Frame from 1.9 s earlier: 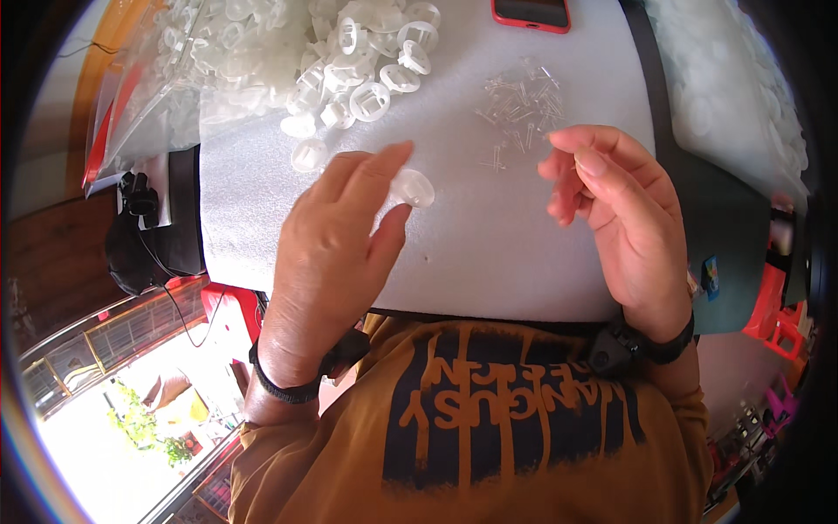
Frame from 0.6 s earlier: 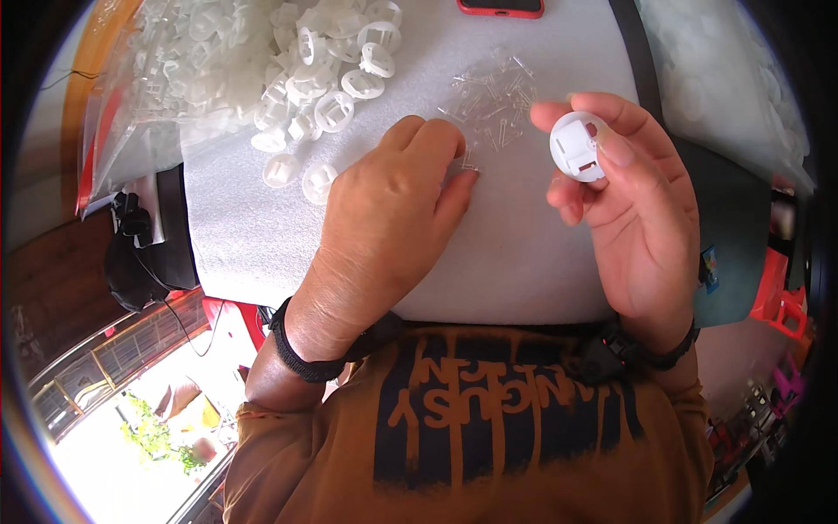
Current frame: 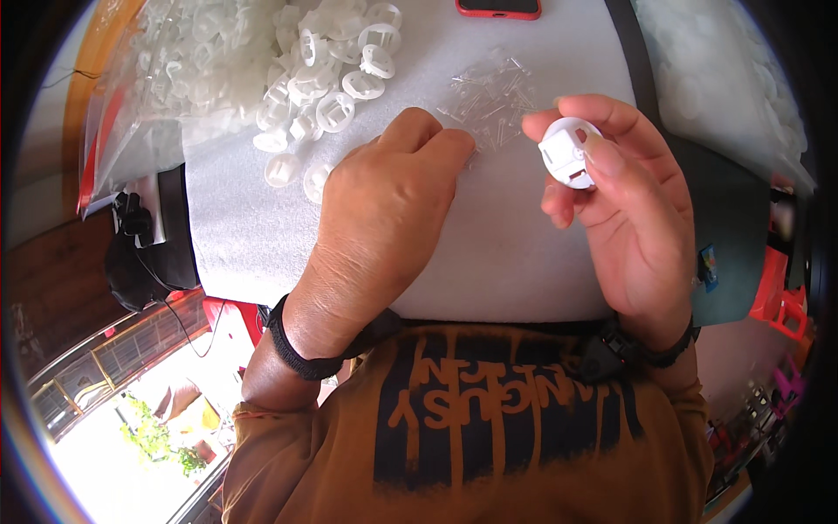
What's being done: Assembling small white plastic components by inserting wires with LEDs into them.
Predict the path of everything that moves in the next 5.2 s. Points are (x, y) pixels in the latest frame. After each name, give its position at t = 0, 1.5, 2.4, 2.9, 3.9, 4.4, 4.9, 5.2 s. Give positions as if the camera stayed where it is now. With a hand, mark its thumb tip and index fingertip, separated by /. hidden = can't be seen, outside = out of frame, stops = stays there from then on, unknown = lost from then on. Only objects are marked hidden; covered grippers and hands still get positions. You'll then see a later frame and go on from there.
white round plastic housing: (571, 152) (579, 150) (607, 136) (636, 140) (587, 171) (584, 171) (588, 163) (583, 168)
clear LED with wire leads: hidden hidden hidden hidden (566, 181) (564, 186) (553, 194) (552, 204)
left hand: (442, 174)/(453, 154) (440, 166)/(460, 143) (472, 218)/(484, 202) (524, 219)/(525, 214) (525, 192)/(528, 164) (525, 189)/(525, 178) (509, 203)/(510, 197) (514, 233)/(506, 210)
right hand: (609, 140)/(564, 100) (629, 125)/(565, 96) (648, 123)/(580, 87) (693, 133)/(626, 75) (639, 156)/(570, 109) (635, 163)/(567, 108) (614, 223)/(611, 116) (617, 228)/(606, 119)

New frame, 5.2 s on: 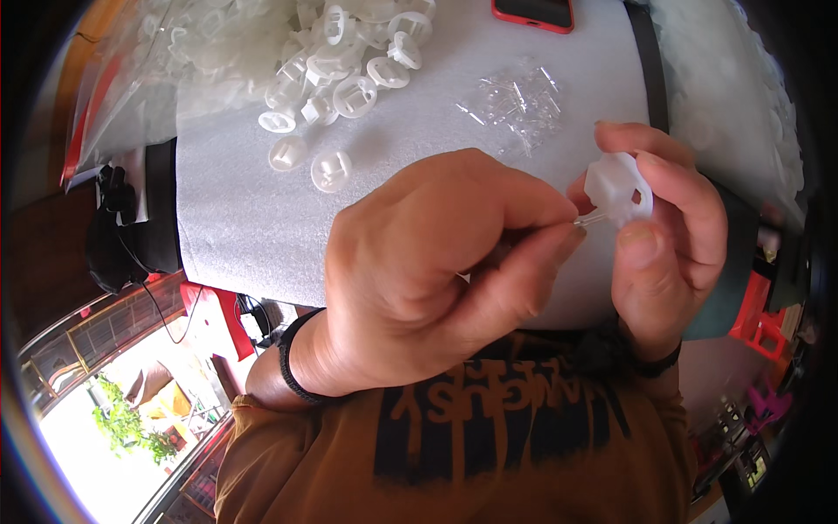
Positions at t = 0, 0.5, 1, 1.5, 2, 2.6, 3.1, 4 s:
white round plastic housing: (618, 189) (601, 196) (590, 206) (585, 218) (558, 236) (548, 218) hidden (789, 153)
clear LED with wire leads: (588, 219) (578, 218) (565, 229) (573, 238) (533, 240) hidden hidden hidden
left hand: (549, 243)/(542, 220) (550, 242)/(541, 222) (531, 233)/(540, 213) (519, 232)/(539, 218) (504, 238)/(517, 226) (482, 233)/(472, 215) unknown
right hand: (641, 247)/(646, 148) (619, 256)/(626, 169) (603, 269)/(604, 173) (594, 289)/(593, 178) (557, 283)/(577, 208) (606, 270)/(616, 167) (570, 179)/(534, 166) (540, 204)/(502, 194)

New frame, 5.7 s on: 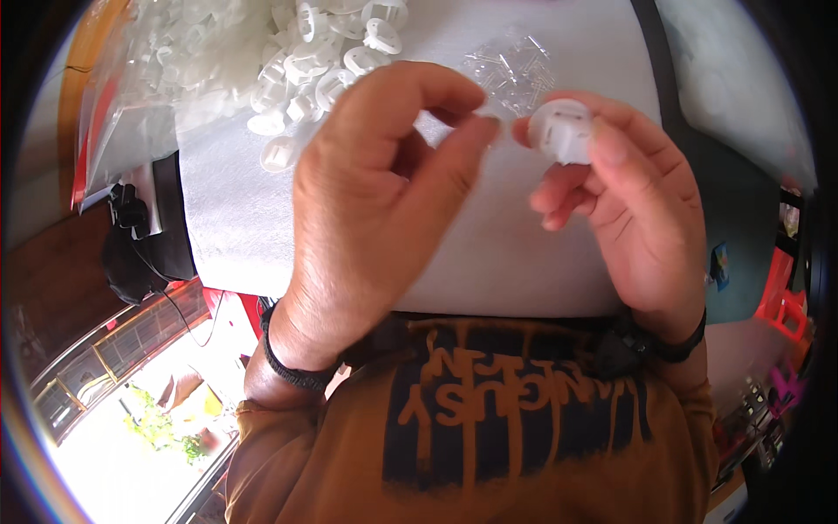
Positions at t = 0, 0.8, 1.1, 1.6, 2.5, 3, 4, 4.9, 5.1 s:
white round plastic housing: (563, 131) (603, 134) (606, 154) (619, 172) (604, 190) (601, 197) (588, 197) (583, 215) (581, 219)
clear LED with wire leads: hidden hidden hidden (508, 158) (565, 194) (577, 209) (568, 207) (554, 220) (550, 223)
left hand: (470, 133)/(462, 109) (476, 142)/(477, 126) (486, 150)/(483, 139) (487, 149)/(483, 130) (524, 172)/(517, 162) (561, 216)/(543, 185) (541, 229)/(521, 197) (536, 234)/(524, 208) (533, 241)/(507, 209)
right hand: (612, 129)/(542, 107) (647, 126)/(577, 81) (645, 134)/(574, 88) (648, 147)/(578, 100) (656, 186)/(537, 108) (669, 173)/(533, 121) (662, 197)/(547, 126) (654, 222)/(547, 151) (638, 243)/(548, 126)

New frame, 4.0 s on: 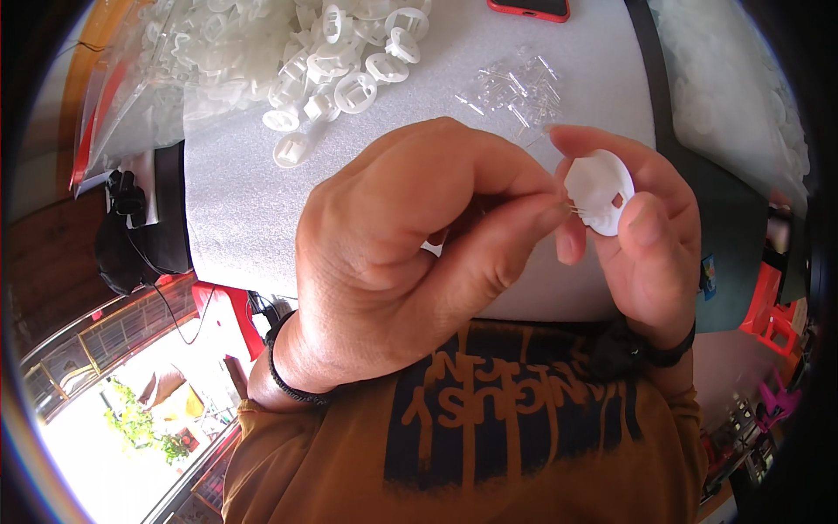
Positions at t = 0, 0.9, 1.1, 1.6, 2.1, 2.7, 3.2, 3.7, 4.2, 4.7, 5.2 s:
white round plastic housing: (598, 193) (591, 204) (586, 208) (574, 216) (566, 227) (550, 233) (553, 224) (542, 232) hidden hidden hidden
clear LED with wire leads: (575, 208) (562, 219) (559, 222) (556, 227) (536, 246) hidden hidden hidden hidden hidden hidden
left hand: (551, 226)/(533, 198) (545, 232)/(536, 208) (543, 238)/(521, 209) (541, 259)/(521, 222) (507, 245)/(517, 231) (496, 246)/(511, 228) (516, 248)/(518, 225) (516, 249)/(516, 219) unknown
right hand: (656, 200)/(554, 139) (649, 220)/(553, 161) (636, 237)/(555, 139) (577, 283)/(543, 153) (574, 294)/(536, 169) (544, 315)/(525, 186) (540, 286)/(558, 158) (531, 288)/(551, 164) (570, 188)/(542, 148) (583, 195)/(553, 151) (585, 159)/(562, 128)

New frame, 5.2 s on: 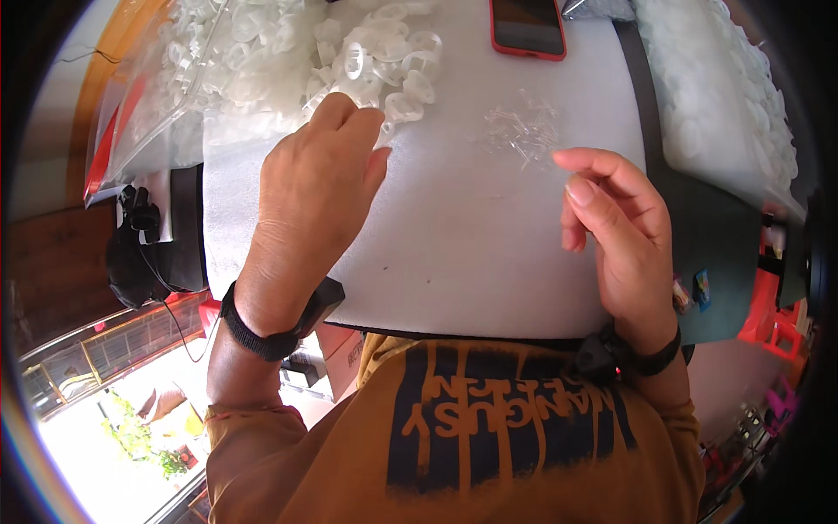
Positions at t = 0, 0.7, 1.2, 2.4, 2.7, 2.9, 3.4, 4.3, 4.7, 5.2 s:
white round plastic housing: hidden (520, 229) (575, 174) (590, 225) (587, 226) (589, 229) (592, 231) (593, 226) (589, 234) (582, 229)
clear LED with wire leads: hidden hidden hidden (559, 226) (571, 230) (580, 236) (581, 233) (560, 247) (557, 248) (551, 245)
left hand: (374, 152)/(373, 123) (493, 227)/(497, 221) (482, 208)/(489, 187) (530, 219)/(516, 196) (547, 221)/(532, 201) (555, 228)/(540, 207) (560, 236)/(547, 212) (519, 268)/(518, 255) (523, 271)/(521, 255) (520, 270)/(524, 245)
right hand: (579, 187)/(559, 160) (573, 213)/(514, 196) (621, 167)/(573, 139) (640, 237)/(575, 164) (636, 238)/(575, 169) (635, 241)/(576, 172) (635, 244)/(578, 174) (606, 280)/(605, 185) (607, 281)/(602, 172) (605, 281)/(589, 180)

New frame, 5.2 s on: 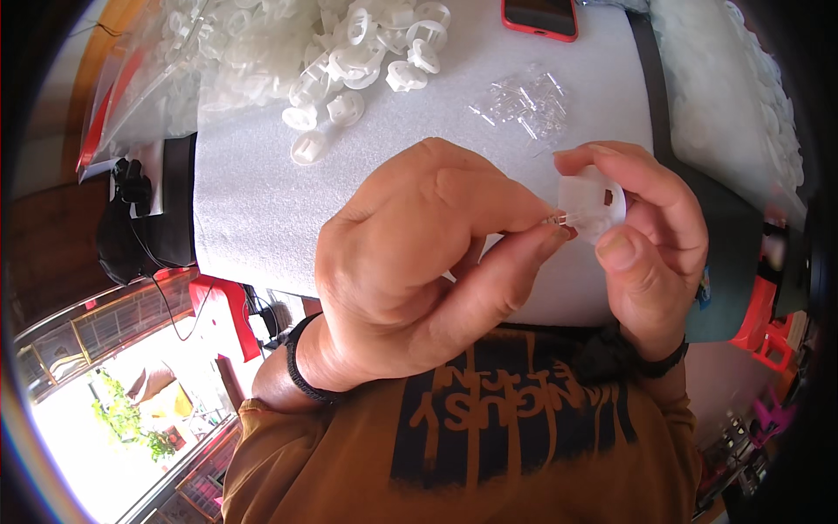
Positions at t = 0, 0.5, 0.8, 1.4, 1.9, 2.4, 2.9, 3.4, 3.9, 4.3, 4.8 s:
white round plastic housing: (592, 204) (575, 213) (565, 222) (556, 225) (565, 233) hidden hidden hidden hidden hidden hidden
white round plastic housing: hidden hidden hidden hidden hidden hidden hidden (458, 139) (555, 189) (624, 150) (634, 159)
clear LED with wire leads: (559, 219) (556, 227) (536, 232) (533, 224) hidden hidden hidden hidden hidden hidden hidden
left hand: (524, 245)/(530, 217) (527, 252)/(529, 229) (504, 245)/(506, 227) (503, 228)/(518, 207) (505, 229)/(532, 212) (781, 133)/(768, 135) (403, 90)/(404, 75) (428, 128)/(433, 129) (523, 162)/(524, 158) (505, 152)/(495, 145) (498, 159)/(483, 157)
right hand: (615, 262)/(600, 153) (586, 276)/(581, 175) (574, 278)/(573, 170) (548, 277)/(558, 182) (548, 276)/(573, 191) (651, 165)/(594, 136) (607, 176)/(572, 147) (594, 161)/(563, 141) (594, 160)/(536, 158) (664, 137)/(617, 109) (674, 143)/(623, 102)

